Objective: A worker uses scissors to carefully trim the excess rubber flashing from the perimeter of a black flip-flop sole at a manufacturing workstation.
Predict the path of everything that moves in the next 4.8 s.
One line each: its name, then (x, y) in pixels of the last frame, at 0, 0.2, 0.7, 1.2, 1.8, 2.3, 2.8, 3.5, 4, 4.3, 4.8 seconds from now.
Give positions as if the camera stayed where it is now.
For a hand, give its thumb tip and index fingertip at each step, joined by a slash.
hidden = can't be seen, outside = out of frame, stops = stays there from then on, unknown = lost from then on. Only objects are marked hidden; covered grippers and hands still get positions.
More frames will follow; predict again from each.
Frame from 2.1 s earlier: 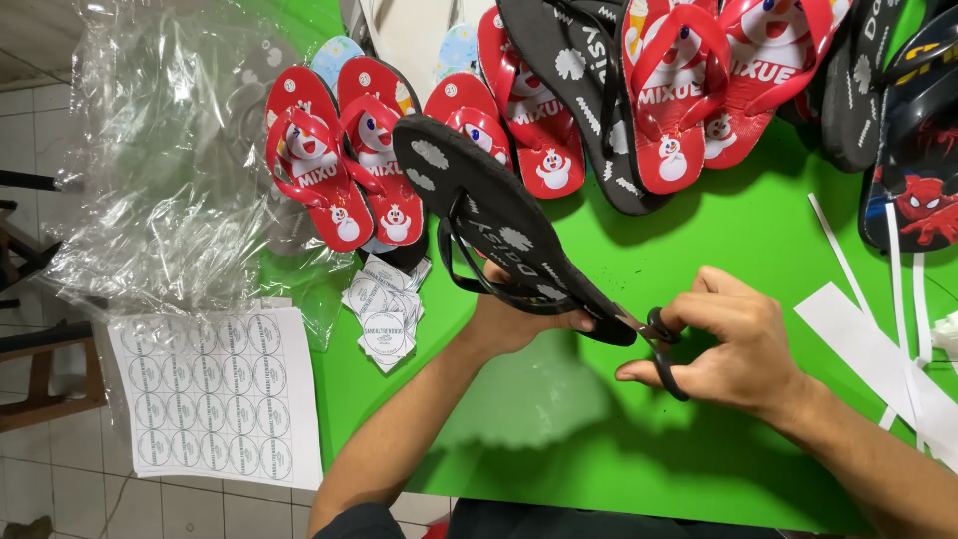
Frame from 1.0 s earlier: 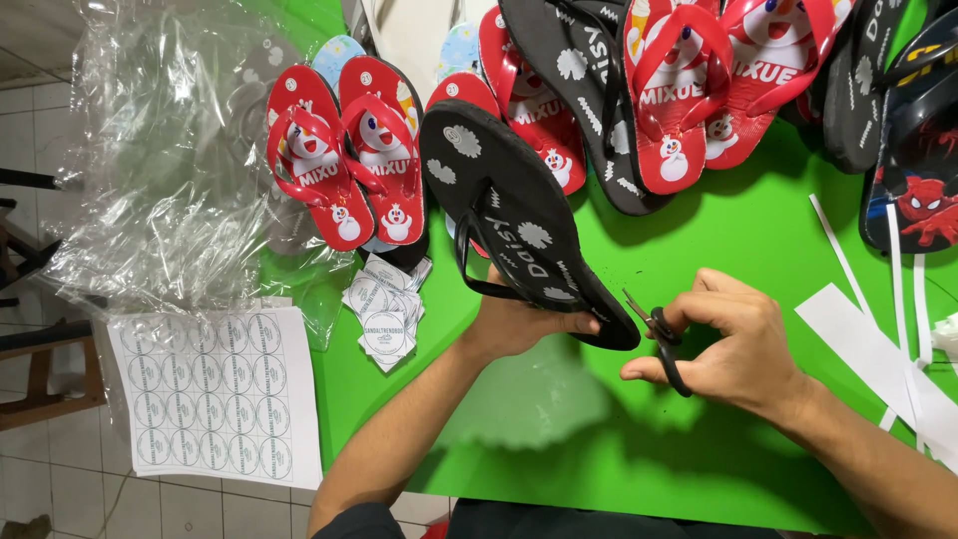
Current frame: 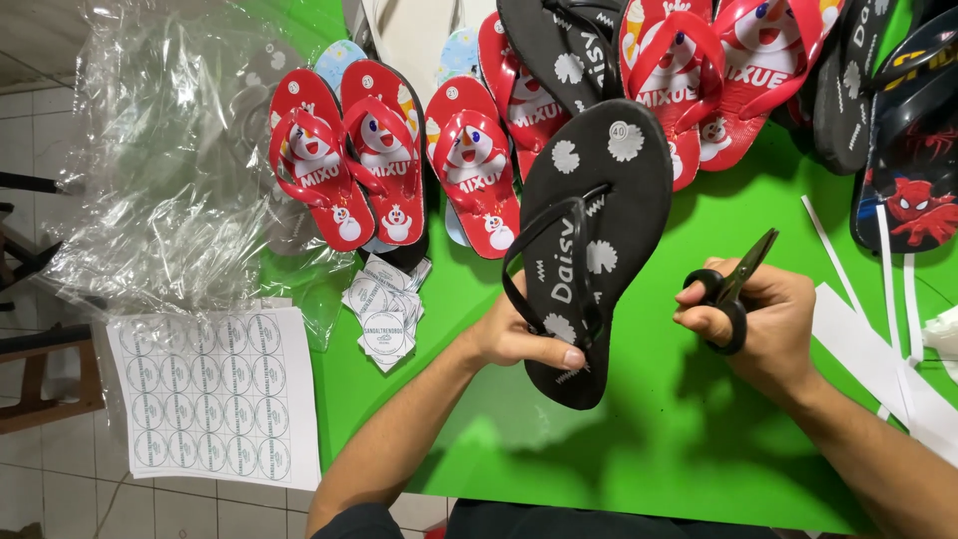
black Daisy flip-flop: (587, 247) (640, 293) (680, 332) (683, 320) (662, 284) (586, 318) (573, 230) (619, 196) (521, 224) (505, 224) (491, 246)
black-handled scissors: (728, 289) (801, 253) (852, 240) (871, 249) (883, 259) (772, 276) (726, 289) (764, 311) (747, 311) (693, 314) (678, 318)
left hand: (585, 358)/(577, 340) (587, 384)/(594, 352) (620, 378)/(593, 350) outside (652, 532)/(612, 530) (641, 358)/(661, 294) (616, 321)/(564, 277) (609, 323)/(575, 252) (601, 325)/(602, 301) (601, 331)/(622, 314) (605, 344)/(621, 328)
right hand: (680, 314)/(690, 297) (778, 297)/(719, 305) (768, 264)/(780, 206) (778, 265)/(804, 209) (786, 258)/(833, 211) (707, 295)/(706, 248) (693, 325)/(673, 284) (682, 334)/(703, 289) (686, 335)/(702, 290) (655, 342)/(677, 310) (653, 339)/(675, 319)

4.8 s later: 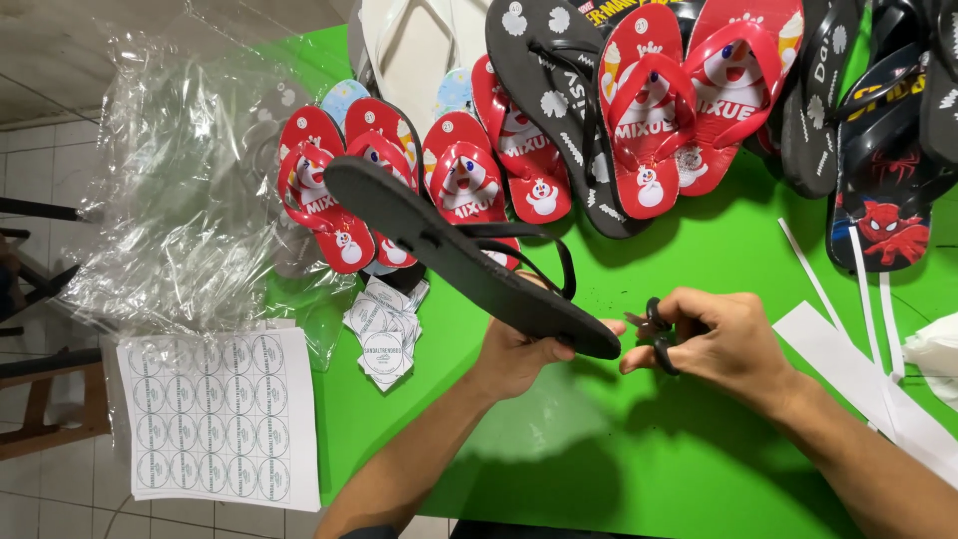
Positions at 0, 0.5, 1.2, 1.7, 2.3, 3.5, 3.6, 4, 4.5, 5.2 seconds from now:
black Daisy flip-flop: (472, 262) (543, 264) (469, 246) (485, 248) (486, 271) (497, 268) stops
left hand: (579, 355)/(595, 339) (597, 391)/(627, 348) (571, 334)/(559, 307) (571, 329)/(564, 308) (583, 336)/(573, 309) (593, 342)/(584, 312) (594, 340)/(586, 313) (594, 342)/(584, 319) (586, 341)/(575, 315) (592, 339)/(583, 318)
right hand: (632, 353)/(653, 333) (644, 358)/(653, 352) (628, 353)/(638, 310) (622, 355)/(639, 327) (638, 333)/(645, 318) (653, 326)/(649, 315) (655, 325)/(651, 314) (652, 327)/(653, 319) (647, 333)/(661, 323) (651, 324)/(651, 320)

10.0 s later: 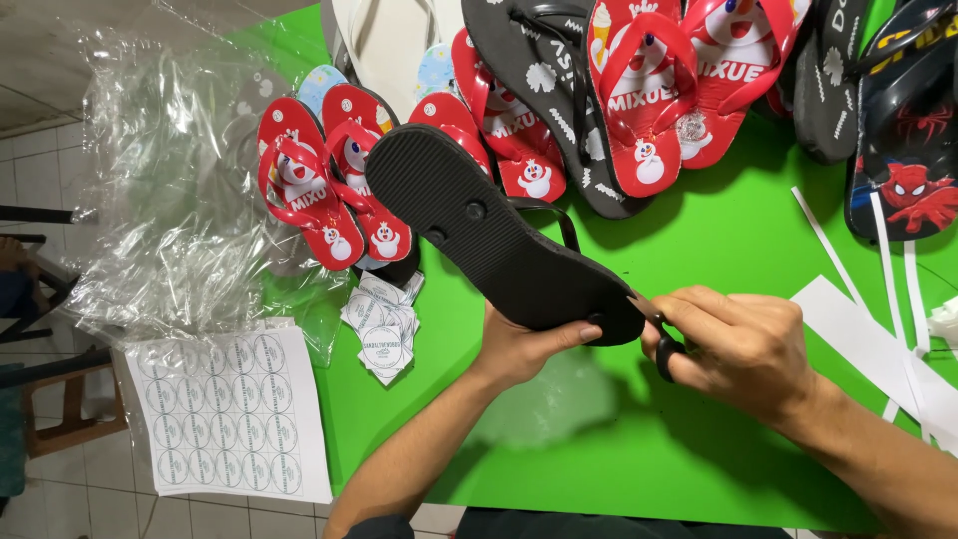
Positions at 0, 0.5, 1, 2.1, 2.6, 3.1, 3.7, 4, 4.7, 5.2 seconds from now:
black Daisy flip-flop: (498, 240) (495, 240) (506, 242) (509, 236) (514, 238) (512, 236) (521, 239) (516, 234) (529, 236) (528, 234)
right hand: (656, 314)/(651, 309) (649, 323)/(656, 313) (658, 320)/(651, 311) (655, 316)/(650, 310) (656, 324)/(653, 315) (653, 316)/(651, 311) (660, 325)/(653, 314) (655, 317)/(658, 317) (664, 324)/(656, 313) (657, 311)/(670, 319)

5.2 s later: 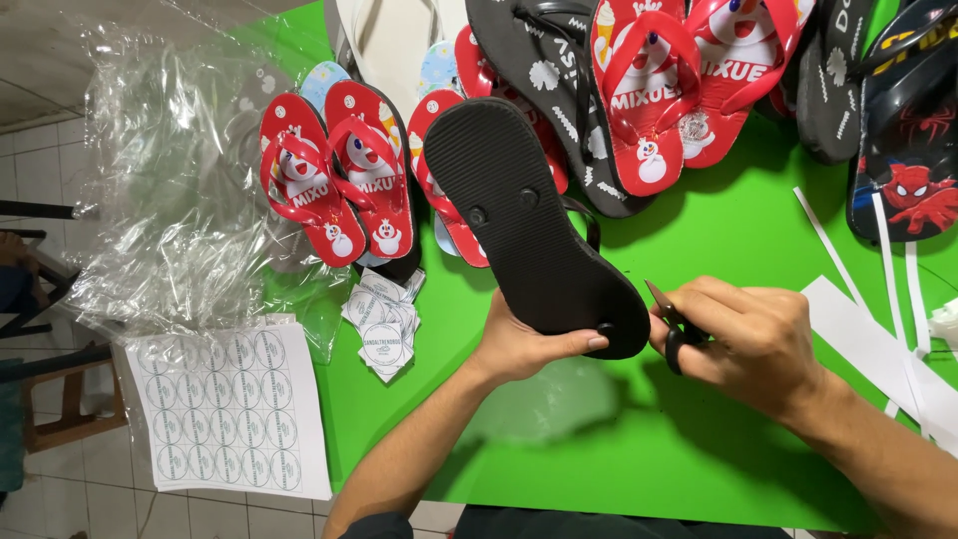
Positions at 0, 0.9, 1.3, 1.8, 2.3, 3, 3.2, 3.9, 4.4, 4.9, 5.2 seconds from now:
black Daisy flip-flop: (528, 232) (532, 233) (528, 222) (536, 224) (532, 226) (539, 224) (542, 226) (539, 224) (547, 226) stops
left hand: (603, 336)/(588, 292) (603, 338)/(593, 297) (596, 327)/(582, 289) (602, 331)/(592, 305) (600, 330)/(588, 289) (603, 331)/(593, 303) (605, 333)/(597, 314) (601, 335)/(591, 296) (603, 337)/(591, 308) (603, 340)/(593, 292) (604, 342)/(594, 302)
right hand: (656, 310)/(669, 317) (667, 318)/(661, 315) (659, 339)/(680, 310) (618, 376)/(667, 309) (624, 372)/(668, 310) (619, 380)/(673, 314) (619, 374)/(670, 311) (625, 376)/(677, 314) (626, 377)/(673, 317) (629, 391)/(670, 320) (630, 384)/(669, 327)

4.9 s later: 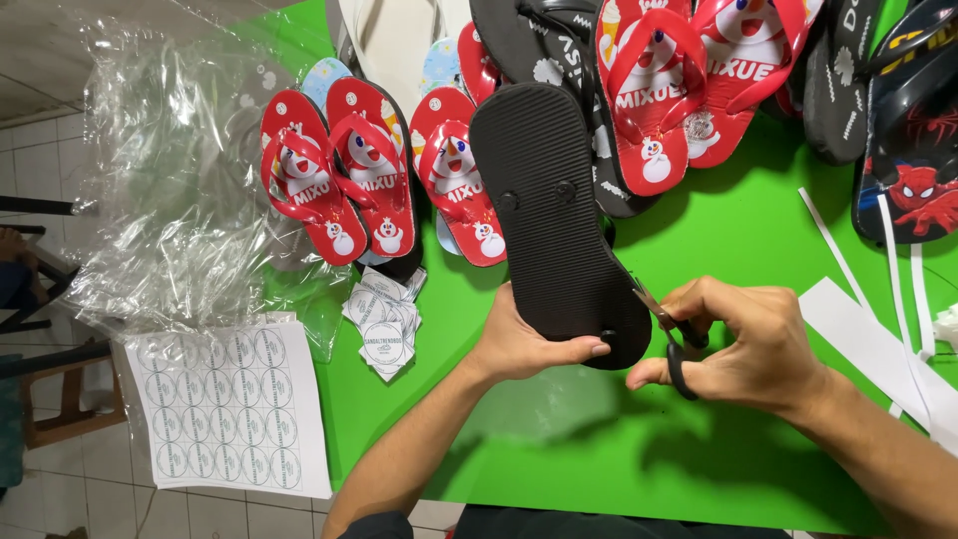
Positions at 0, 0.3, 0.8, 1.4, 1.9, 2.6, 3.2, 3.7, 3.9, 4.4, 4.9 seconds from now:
black Daisy flip-flop: (551, 229) (550, 232) (553, 232) (558, 236) (565, 232) (562, 229) (565, 235) (572, 235) stops
left hand: (605, 341)/(595, 293) (606, 344)/(596, 303) (606, 344)/(594, 298) (606, 347)/(596, 308) (608, 345)/(589, 325) (606, 344)/(588, 316) (606, 347)/(587, 331) stops
right hand: (630, 393)/(672, 322) (631, 386)/(672, 328) (630, 393)/(677, 321) (629, 382)/(677, 321) (622, 381)/(675, 321) (630, 370)/(683, 318) (626, 381)/(675, 321) (622, 378)/(674, 318) (623, 379)/(673, 322) stops

